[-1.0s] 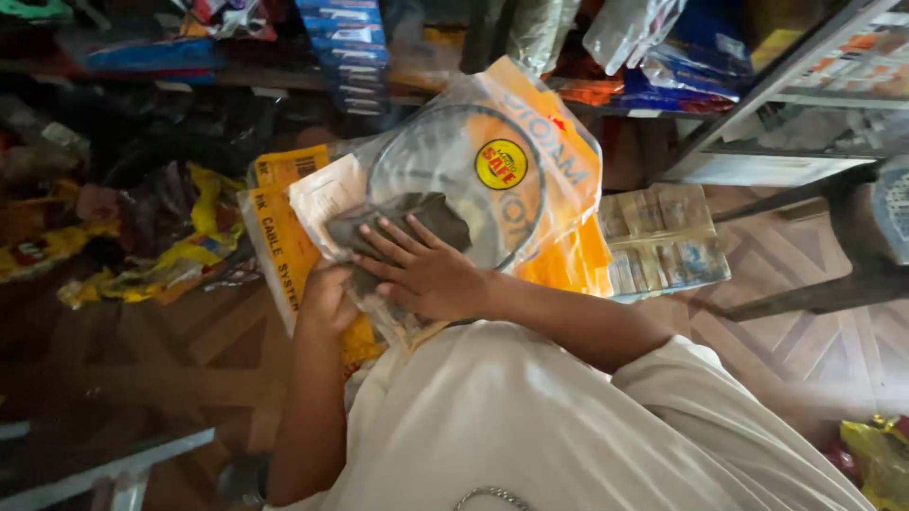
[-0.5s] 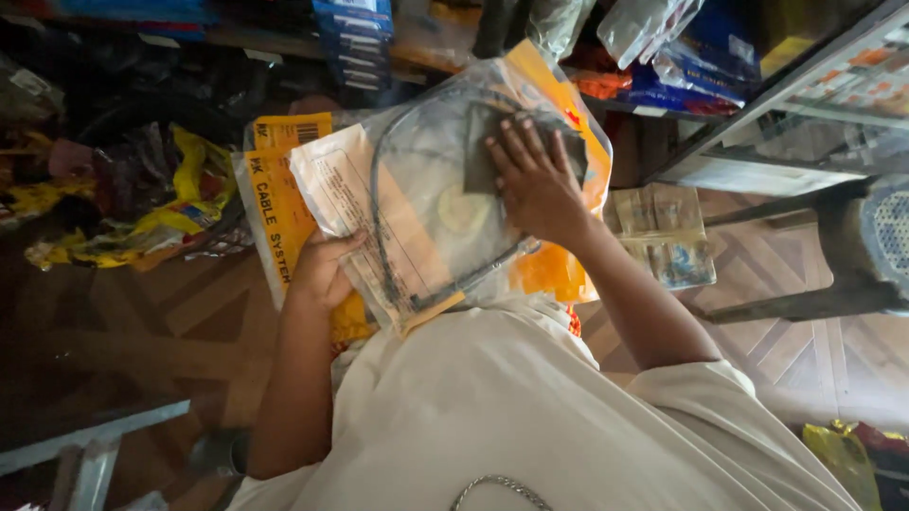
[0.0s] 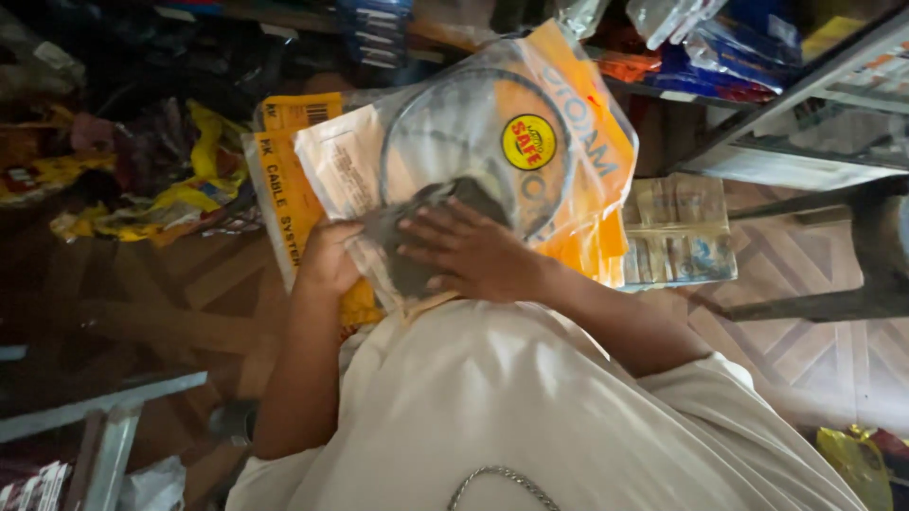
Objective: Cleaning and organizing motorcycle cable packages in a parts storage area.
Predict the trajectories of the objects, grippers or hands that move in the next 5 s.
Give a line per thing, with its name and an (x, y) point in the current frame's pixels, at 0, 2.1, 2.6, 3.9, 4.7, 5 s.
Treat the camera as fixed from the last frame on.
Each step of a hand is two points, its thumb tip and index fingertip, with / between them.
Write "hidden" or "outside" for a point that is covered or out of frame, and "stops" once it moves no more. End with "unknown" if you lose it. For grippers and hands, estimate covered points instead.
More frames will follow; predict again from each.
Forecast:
dark grey wiping cloth: (426, 234) (565, 157) (544, 165) (561, 162) (559, 114) (559, 88)
right hand: (431, 286)/(402, 248) (539, 193)/(539, 155) (530, 197)/(527, 162) (541, 193)/(541, 158) (566, 131)/(570, 101) (568, 99)/(558, 95)

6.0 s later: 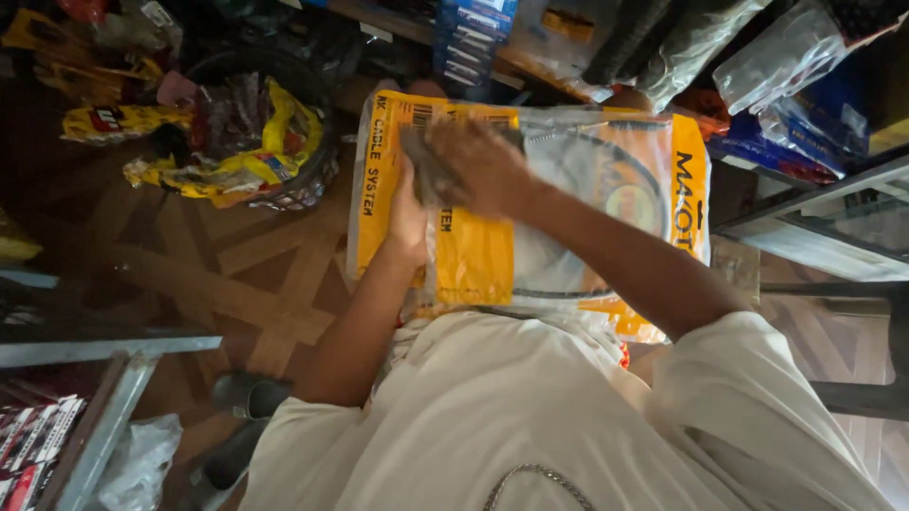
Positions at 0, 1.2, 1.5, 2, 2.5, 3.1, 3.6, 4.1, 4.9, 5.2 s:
dark grey wiping cloth: (443, 159) (455, 240) (458, 228) (520, 112) (652, 118) (510, 125) (657, 222) (503, 231) (653, 194) (621, 113)
yellow and clear Makoto cable package: (565, 210) (561, 213) (559, 205) (551, 199) (542, 206) (542, 212) (526, 213) (544, 209) (529, 205) (531, 199)
left hand: (406, 159)/(449, 150) (410, 161)/(449, 171) (426, 167)/(446, 173) (434, 179)/(434, 156) (440, 180)/(448, 149) (450, 192)/(456, 164) (448, 185)/(456, 161) (452, 183)/(457, 162) (449, 184)/(456, 159) (449, 195)/(448, 167)
right hand: (441, 192)/(427, 139) (447, 274)/(443, 218) (443, 254)/(451, 190) (511, 117)/(539, 80) (645, 146)/(663, 125) (505, 150)/(526, 101) (645, 235)/(649, 213) (502, 273)/(512, 214) (644, 223)/(648, 202) (592, 134)/(637, 98)

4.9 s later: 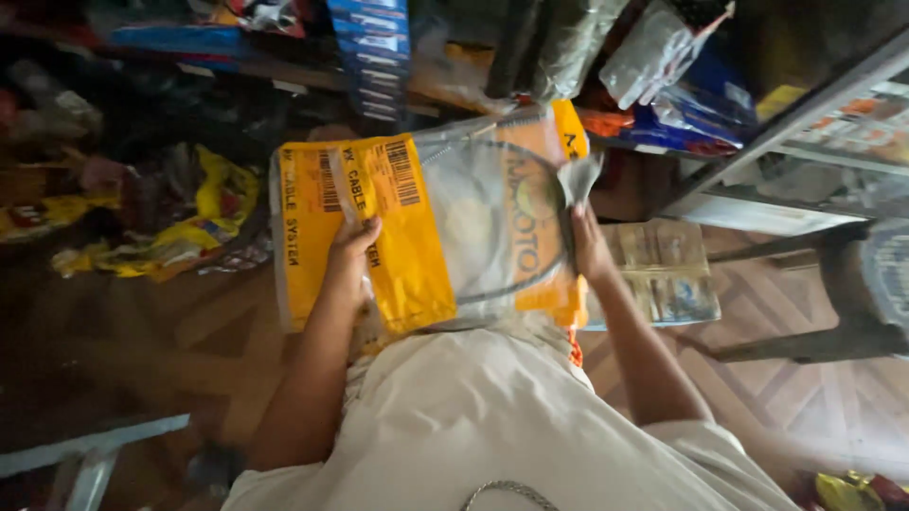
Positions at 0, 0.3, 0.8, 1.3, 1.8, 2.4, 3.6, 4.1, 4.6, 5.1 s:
dark grey wiping cloth: (579, 187) (524, 121) (411, 197) (595, 197) (512, 174) (519, 183) (523, 176) (524, 207) (583, 192) (530, 180)
yellow and clear Makoto cable package: (469, 220) (470, 215) (483, 209) (446, 205) outside outside hidden hidden hidden hidden
yellow and clear Makoto cable package: hidden hidden hidden hidden (440, 236) (440, 236) (440, 236) (447, 238) (470, 233) (483, 222)
left hand: (376, 218)/(380, 193) (379, 228)/(375, 201) (378, 227)/(380, 201) (358, 242)/(346, 208) outside outside (326, 230)/(291, 219) (307, 227)/(313, 211) (386, 240)/(382, 208) (383, 235)/(382, 209)
right hand: (577, 217)/(578, 196) (502, 145)/(537, 105) (419, 234)/(410, 179) (596, 189)/(593, 179) (508, 200)/(514, 170) (517, 205)/(525, 172) (525, 197)/(526, 166) (538, 216)/(536, 199) (619, 168)/(589, 152) (543, 192)/(555, 162)

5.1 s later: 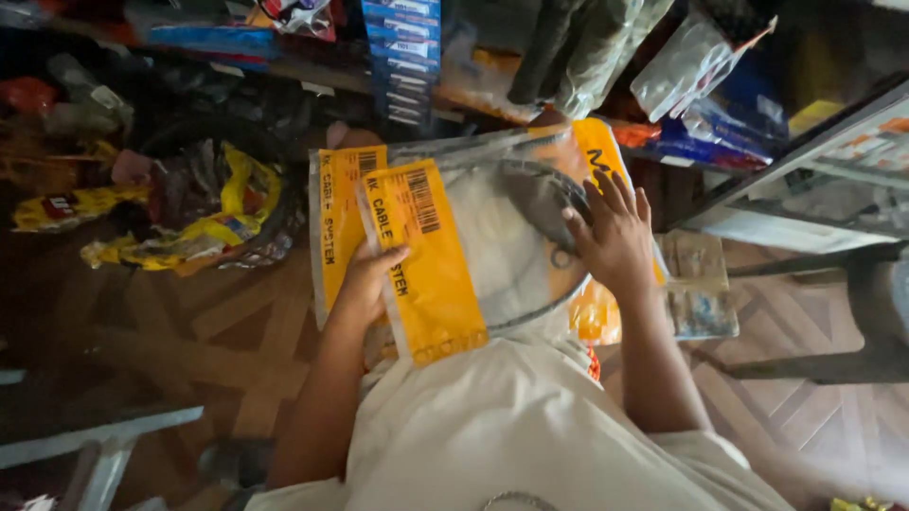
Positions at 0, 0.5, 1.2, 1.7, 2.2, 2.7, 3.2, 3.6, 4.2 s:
dark grey wiping cloth: (557, 206) (530, 199) (646, 168) (540, 220) (580, 156) (432, 206) (417, 204) (433, 286) (595, 229)
yellow and clear Makoto cable package: (504, 241) (509, 245) (511, 243) (514, 243) (495, 242) (518, 235) (515, 239) (500, 229) (479, 233)
left hand: (405, 251)/(405, 224) (406, 251)/(405, 224) (404, 249)/(404, 222) (399, 241)/(415, 221) (406, 255)/(409, 219) (401, 255)/(412, 221) (358, 217)/(382, 211) (372, 225)/(381, 199) (389, 240)/(392, 209)
right hand: (569, 219)/(584, 189) (529, 199)/(534, 176) (663, 149)/(657, 147) (519, 241)/(511, 207) (577, 157)/(576, 135) (402, 226)/(394, 189) (376, 230)/(372, 191) (419, 342)/(388, 302) (600, 219)/(587, 196)

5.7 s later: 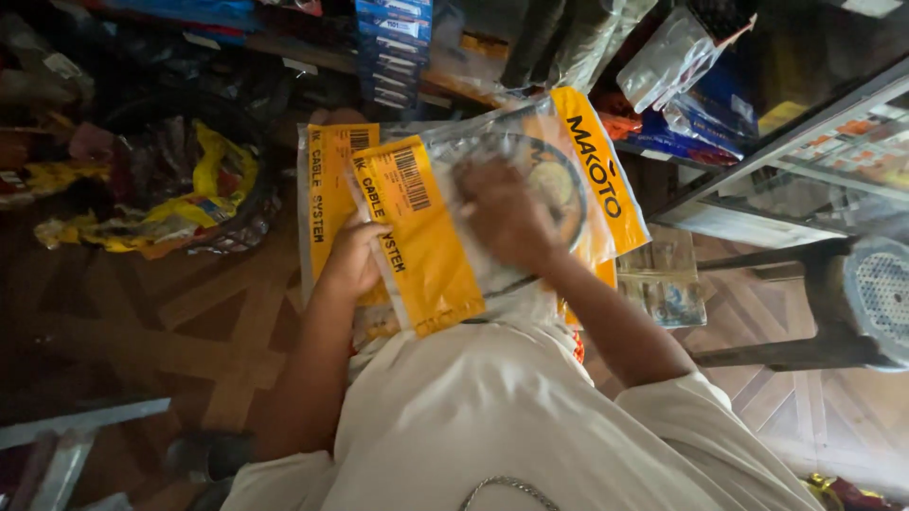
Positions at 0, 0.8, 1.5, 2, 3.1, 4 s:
dark grey wiping cloth: (490, 192) (555, 169) (559, 178) (528, 244) (578, 228) (563, 225)
left hand: (386, 227)/(393, 195) (393, 222)/(392, 184) (392, 222)/(391, 184) (397, 225)/(384, 179) (415, 258)/(412, 255) (397, 245)/(420, 230)
right hand: (466, 215)/(459, 174) (521, 192)/(530, 147) (524, 203)/(530, 164) (547, 260)/(537, 246) (520, 236)/(520, 204) (515, 243)/(522, 200)

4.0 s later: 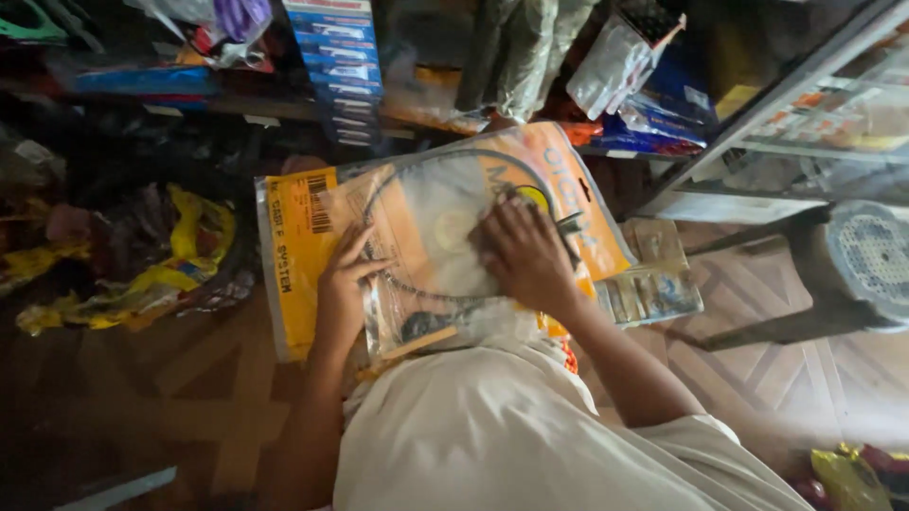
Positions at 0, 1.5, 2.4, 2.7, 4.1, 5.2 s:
dark grey wiping cloth: (528, 234) (538, 168) (416, 255) (537, 177) (597, 190) (533, 229)
yellow and clear Makoto cable package: (476, 234) (461, 243) (497, 234) (494, 236) (386, 134) outside
left hand: (371, 277)/(391, 260) (369, 274)/(377, 251) (366, 272)/(367, 232) (368, 272)/(390, 242) (279, 231)/(260, 207) outside
right hand: (484, 258)/(484, 215) (529, 185)/(531, 161) (419, 296)/(400, 249) (497, 219)/(526, 170) (592, 211)/(604, 175) (535, 256)/(531, 230)

